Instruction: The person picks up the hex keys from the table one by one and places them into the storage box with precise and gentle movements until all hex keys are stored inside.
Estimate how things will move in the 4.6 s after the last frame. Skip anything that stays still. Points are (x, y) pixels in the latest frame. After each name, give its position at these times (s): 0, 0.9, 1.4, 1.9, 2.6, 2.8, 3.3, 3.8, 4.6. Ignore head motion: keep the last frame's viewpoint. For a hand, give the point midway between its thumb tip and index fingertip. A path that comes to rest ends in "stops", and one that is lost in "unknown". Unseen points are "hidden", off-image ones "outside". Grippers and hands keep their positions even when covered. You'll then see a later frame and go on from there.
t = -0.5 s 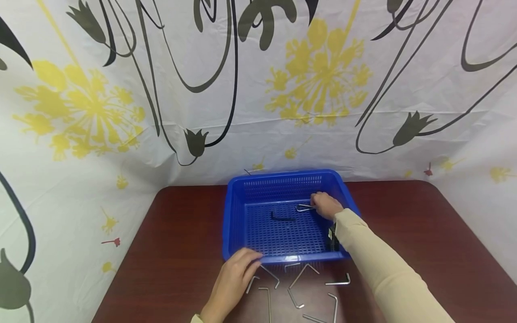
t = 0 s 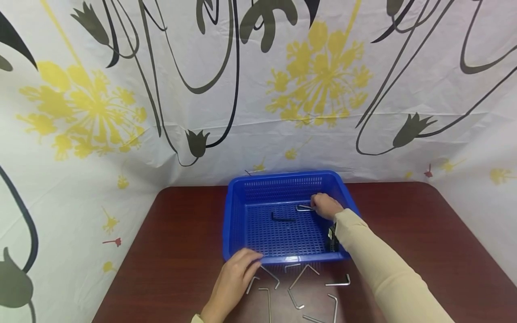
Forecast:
left hand: (266, 260) (266, 261) (269, 274) (273, 289) stops
right hand: (318, 207) (319, 198) (319, 195) (321, 201) (337, 223) (343, 233) (349, 247) (351, 252) (353, 250)

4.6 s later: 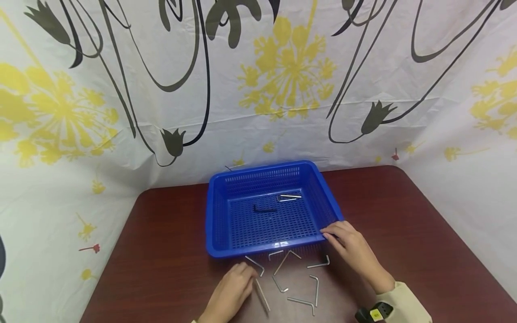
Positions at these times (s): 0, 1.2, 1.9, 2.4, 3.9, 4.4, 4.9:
long silver hex key: (263, 294) (255, 230) (257, 215) (261, 206) (260, 212) (260, 215) (257, 217)
left hand: (259, 278) (251, 217) (254, 202) (258, 194) (257, 206) (257, 209) (254, 211)

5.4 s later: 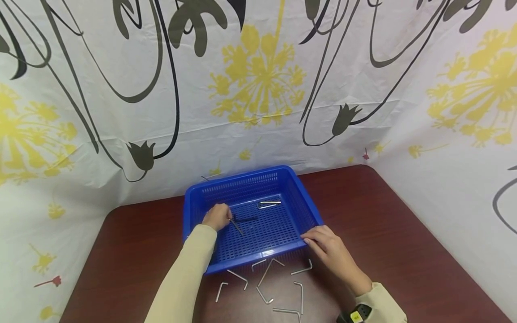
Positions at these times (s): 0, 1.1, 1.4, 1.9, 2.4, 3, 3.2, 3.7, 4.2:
left hand: (234, 221) (233, 210) (231, 206) (229, 225) (226, 247) (223, 262) stops
right hand: (308, 239) (303, 233) (302, 230) (303, 237) (307, 256) (308, 267) stops

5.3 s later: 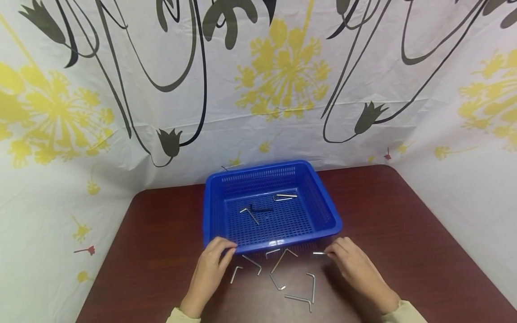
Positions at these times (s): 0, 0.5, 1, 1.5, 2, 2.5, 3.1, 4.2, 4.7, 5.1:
silver hex key: (321, 253) (323, 245) (321, 234) (318, 222) (311, 210) (307, 200) (299, 191) (292, 186) (289, 186) (286, 191)
right hand: (332, 253) (336, 245) (334, 234) (330, 220) (324, 211) (319, 200) (310, 190) (300, 185) (299, 185) (295, 191)

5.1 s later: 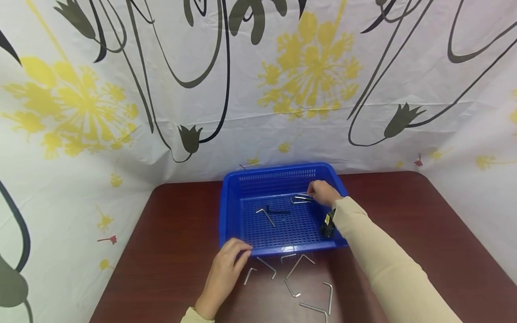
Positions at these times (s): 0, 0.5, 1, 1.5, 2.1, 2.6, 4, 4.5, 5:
silver hex key: (305, 195) (307, 203) (306, 204) (306, 206) (307, 206) (312, 207) stops
right hand: (314, 194) (316, 202) (316, 204) (316, 205) (314, 202) (316, 197) (335, 225) (338, 238) (339, 241)

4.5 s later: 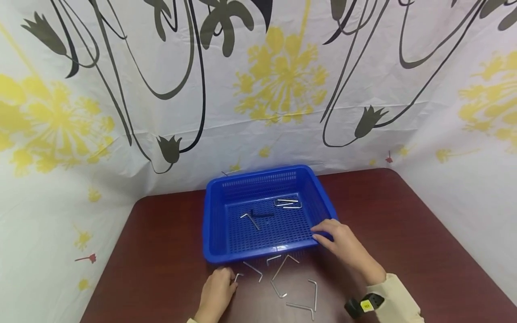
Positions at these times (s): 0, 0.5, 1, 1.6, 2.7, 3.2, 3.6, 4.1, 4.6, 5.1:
short silver hex key: (237, 277) (240, 277) (244, 278) (242, 260) (237, 226) (237, 213) (241, 206) (244, 203) (244, 203) (246, 213)
left hand: (240, 283) (239, 283) (245, 282) (242, 263) (238, 228) (237, 214) (240, 206) (244, 204) (245, 204) (247, 214)

